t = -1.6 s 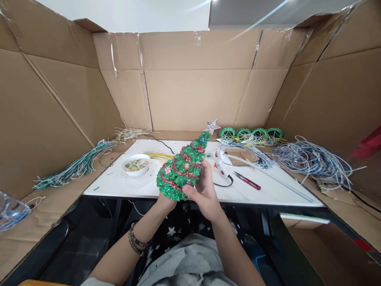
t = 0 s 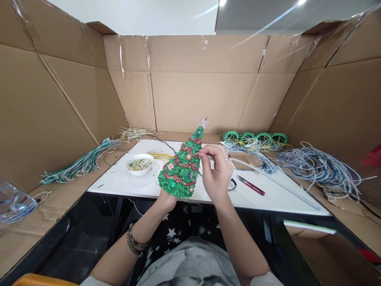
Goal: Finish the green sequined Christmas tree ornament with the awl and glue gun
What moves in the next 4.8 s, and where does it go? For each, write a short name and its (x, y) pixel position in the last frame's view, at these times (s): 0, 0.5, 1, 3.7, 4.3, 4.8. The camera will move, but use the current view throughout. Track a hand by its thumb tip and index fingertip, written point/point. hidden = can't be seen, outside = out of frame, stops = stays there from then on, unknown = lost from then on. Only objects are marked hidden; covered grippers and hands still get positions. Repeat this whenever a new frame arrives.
right hand: (204, 153)/(199, 154) (206, 157)/(200, 156) (206, 158)/(200, 156) (213, 162)/(215, 159) (209, 159)/(208, 149) (208, 160)/(204, 160)

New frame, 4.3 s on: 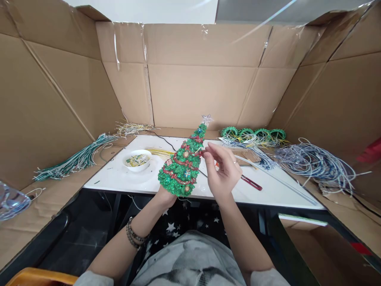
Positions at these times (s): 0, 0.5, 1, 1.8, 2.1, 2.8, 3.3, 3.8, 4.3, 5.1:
green sequined Christmas tree: (185, 164) (187, 165) (185, 163) (183, 161) (177, 157) stops
white hot glue gun: hidden hidden hidden (223, 156) (241, 154) (213, 178) stops
left hand: (185, 163)/(190, 152) (196, 163)/(196, 153) unknown
right hand: (207, 155)/(207, 145) (207, 156)/(203, 155) (209, 161)/(207, 153) (218, 163)/(219, 162) (228, 164)/(222, 164) (217, 179)/(208, 173) (215, 178)/(207, 175) (218, 178)/(209, 177) stops

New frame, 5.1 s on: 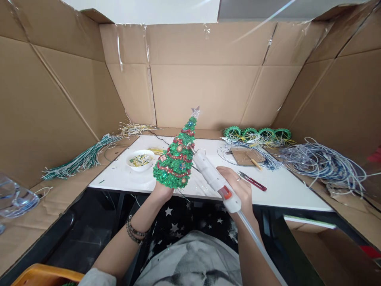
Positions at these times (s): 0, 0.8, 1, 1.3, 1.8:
white hot glue gun: (215, 179) (216, 180) (215, 180) (217, 181) (241, 165)
left hand: (181, 157)/(183, 146) (181, 158)/(183, 146) (181, 159)/(184, 148) (182, 158)/(186, 148) (181, 163)/(183, 155)
right hand: (221, 179)/(212, 180) (221, 180)/(213, 180) (221, 179)/(212, 177) (219, 179)/(212, 172) (224, 166)/(223, 161)

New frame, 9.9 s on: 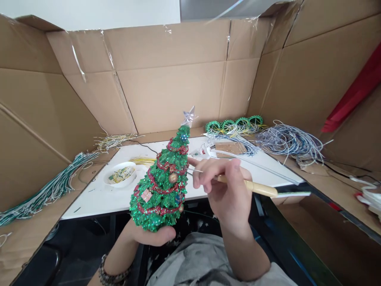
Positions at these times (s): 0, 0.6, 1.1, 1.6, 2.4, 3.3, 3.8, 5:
green sequined Christmas tree: (167, 181) (166, 184) (169, 189) (174, 185) hidden (180, 182) (180, 181) (177, 190)
wooden-handled awl: (239, 183) (224, 204) (225, 199) (224, 195) (223, 192) (212, 191) (211, 191) (255, 200)
left hand: (175, 235)/(186, 214) (193, 227)/(197, 184) (198, 234)/(200, 190) (199, 233)/(205, 193) unknown
right hand: (232, 161)/(199, 191) (205, 182)/(188, 172) (207, 175)/(192, 172) (209, 171)/(194, 167) (209, 169)/(195, 168) (205, 168)/(194, 173) (205, 170)/(192, 174) (274, 184)/(223, 195)

